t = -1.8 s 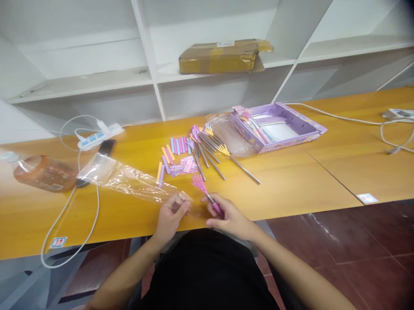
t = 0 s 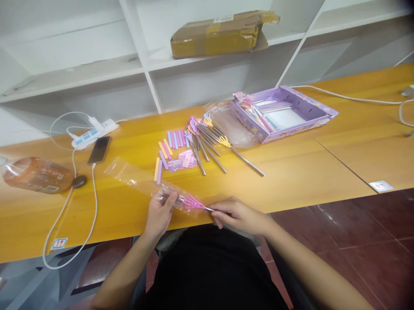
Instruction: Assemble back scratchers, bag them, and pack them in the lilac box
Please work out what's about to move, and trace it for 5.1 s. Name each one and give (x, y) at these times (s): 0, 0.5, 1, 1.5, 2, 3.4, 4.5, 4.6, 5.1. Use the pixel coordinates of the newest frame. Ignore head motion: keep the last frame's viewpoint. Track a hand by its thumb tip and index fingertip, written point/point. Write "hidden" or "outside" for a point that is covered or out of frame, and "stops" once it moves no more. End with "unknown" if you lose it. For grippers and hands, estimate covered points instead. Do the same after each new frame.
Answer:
pink back scratcher: (210, 209) (206, 210) (189, 196) (185, 198) (184, 199) (188, 191) (180, 188) (182, 189) (197, 189)
clear plastic bag: (154, 188) (165, 188) (148, 182) (147, 179) (175, 184) (183, 182) (177, 183) (178, 183) (194, 179)
left hand: (176, 192)/(174, 197) (192, 204)/(194, 205) (165, 185)/(166, 187) (168, 188)/(169, 191) (206, 214)/(205, 217) (204, 211)/(201, 220) unknown
right hand: (212, 214)/(215, 227) (206, 215)/(195, 203) (214, 208)/(202, 201) (215, 216)/(208, 208) (210, 235)/(202, 202) (204, 220)/(197, 206) (209, 221)/(202, 219) (210, 224)/(204, 222) (207, 219)/(208, 219)

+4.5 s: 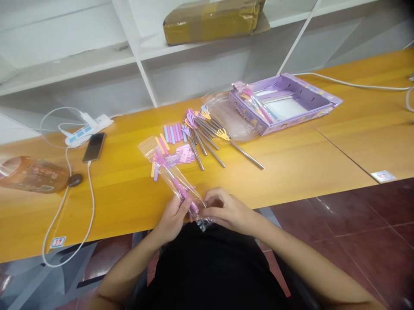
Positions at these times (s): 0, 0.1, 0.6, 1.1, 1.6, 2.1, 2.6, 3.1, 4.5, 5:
pink back scratcher: (177, 184) (180, 185) (194, 185) (191, 184) (188, 186) (188, 187) (189, 189) (192, 199) (183, 224) (195, 234)
clear plastic bag: (173, 179) (175, 179) (191, 175) (186, 174) (182, 177) (182, 178) (182, 179) (188, 192) (182, 221) (194, 229)
pink label card: hidden hidden hidden hidden hidden hidden hidden hidden (182, 152) (188, 193)
right hand: (207, 217)/(200, 215) (208, 219)/(202, 218) (205, 215)/(206, 214) (207, 208)/(210, 205) (207, 207)/(212, 212) (206, 209)/(214, 214) (207, 209)/(211, 215) (205, 221)/(211, 229) (183, 157)/(185, 154) (193, 195)/(192, 195)

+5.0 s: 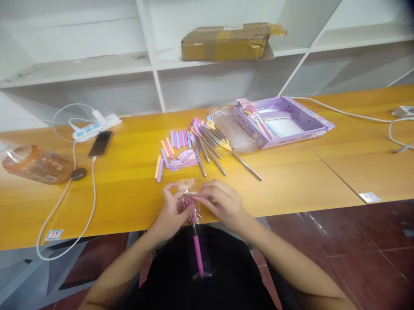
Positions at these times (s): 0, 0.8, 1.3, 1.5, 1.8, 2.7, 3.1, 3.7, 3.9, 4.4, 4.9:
pink back scratcher: (195, 236) (201, 238) (201, 235) (202, 235) (202, 235) (208, 232) (207, 231) stops
clear plastic bag: (195, 231) (201, 232) (201, 230) (201, 229) (202, 230) (208, 229) (207, 228) stops
pink label card: (193, 195) (199, 180) (212, 176) (214, 197) (210, 178) (212, 178) (215, 175) (211, 173) (210, 173) (212, 173) (205, 180)
left hand: (193, 202)/(180, 188) (203, 212)/(189, 180) (202, 208)/(194, 179) (203, 209)/(198, 183) (202, 208)/(196, 182) (204, 191)/(205, 189) (207, 182)/(208, 183) (201, 182)/(205, 183) (203, 183)/(208, 183) (203, 183)/(209, 181) (206, 186)/(208, 182)
right hand: (198, 197)/(197, 196) (207, 185)/(200, 185) (220, 177)/(218, 173) (220, 196)/(215, 191) (213, 182)/(211, 174) (216, 176)/(214, 171) (220, 174)/(220, 171) (218, 176)/(217, 173) (217, 176)/(217, 173) (219, 175)/(219, 173) (217, 180)/(209, 176)

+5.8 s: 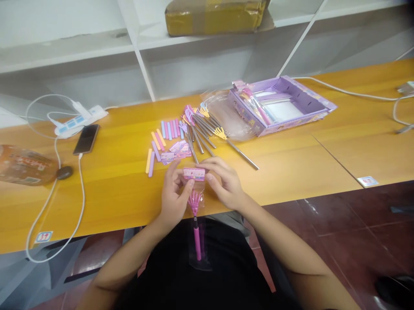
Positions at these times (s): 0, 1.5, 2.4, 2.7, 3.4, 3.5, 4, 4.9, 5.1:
pink label card: (194, 174) (197, 179) (198, 178) (200, 177) (201, 177) (201, 178) (198, 182) stops
left hand: (194, 180)/(186, 162) (197, 185)/(200, 172) (196, 188)/(198, 186) (198, 187)/(185, 180) (194, 188)/(194, 178) (195, 188)/(193, 181) (194, 181)/(194, 182) (194, 185)/(190, 173) (194, 186)/(192, 173)
right hand: (206, 175)/(196, 168) (209, 183)/(196, 164) (207, 175)/(202, 169) (206, 174)/(207, 157) (197, 180)/(199, 161) (195, 182)/(196, 161) (200, 184)/(191, 169) (201, 179)/(195, 179) (202, 180)/(195, 180)

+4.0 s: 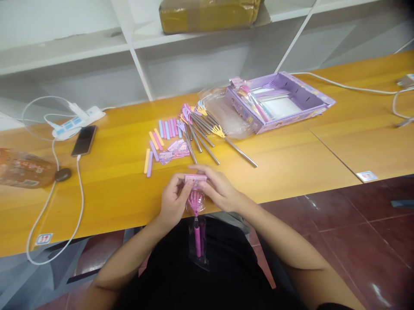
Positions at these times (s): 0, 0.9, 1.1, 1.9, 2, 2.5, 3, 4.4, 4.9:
pink back scratcher: (197, 225) (197, 224) (197, 224) (198, 225) (198, 225) (198, 225) (200, 226) hidden (260, 105)
clear plastic bag: (197, 224) (197, 223) (197, 223) (198, 224) (198, 224) (198, 224) (200, 224) hidden (259, 103)
left hand: (192, 181)/(192, 182) (192, 184)/(188, 173) (192, 185)/(190, 173) (192, 182)/(185, 172) (192, 182)/(185, 173) (191, 183)/(186, 176) (184, 181)/(186, 174) (193, 193)/(196, 182) (194, 195)/(201, 187)
right hand: (198, 183)/(189, 169) (198, 179)/(193, 179) (199, 179)/(193, 179) (194, 185)/(196, 187) stops

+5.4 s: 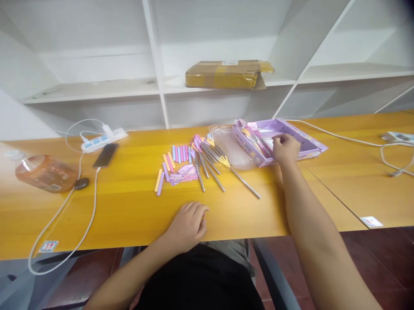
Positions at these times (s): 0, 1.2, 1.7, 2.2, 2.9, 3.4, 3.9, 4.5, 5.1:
yellow handle grip: (158, 180) (152, 182) (177, 212) (183, 220) (185, 217) (184, 214) (184, 214) (183, 215) (178, 215)
metal rod with yellow claw: (240, 177) (253, 173) (240, 203) (230, 207) (230, 205) (229, 201) (225, 205) (221, 209) (216, 211)
left hand: (203, 220)/(210, 215) (150, 190)/(151, 188) (169, 215)/(174, 213) (176, 222)/(178, 228) (177, 218)/(183, 220) (175, 216)/(183, 216) (174, 217)/(184, 217) (173, 217)/(183, 218) (169, 218)/(180, 215)
right hand: (277, 138)/(271, 139) (229, 163)/(234, 165) (260, 180)/(246, 194) (258, 193)/(244, 202) (259, 193)/(244, 203) (256, 194)/(241, 202) (256, 195)/(240, 203) (254, 198)/(237, 204) (248, 204)/(232, 210)

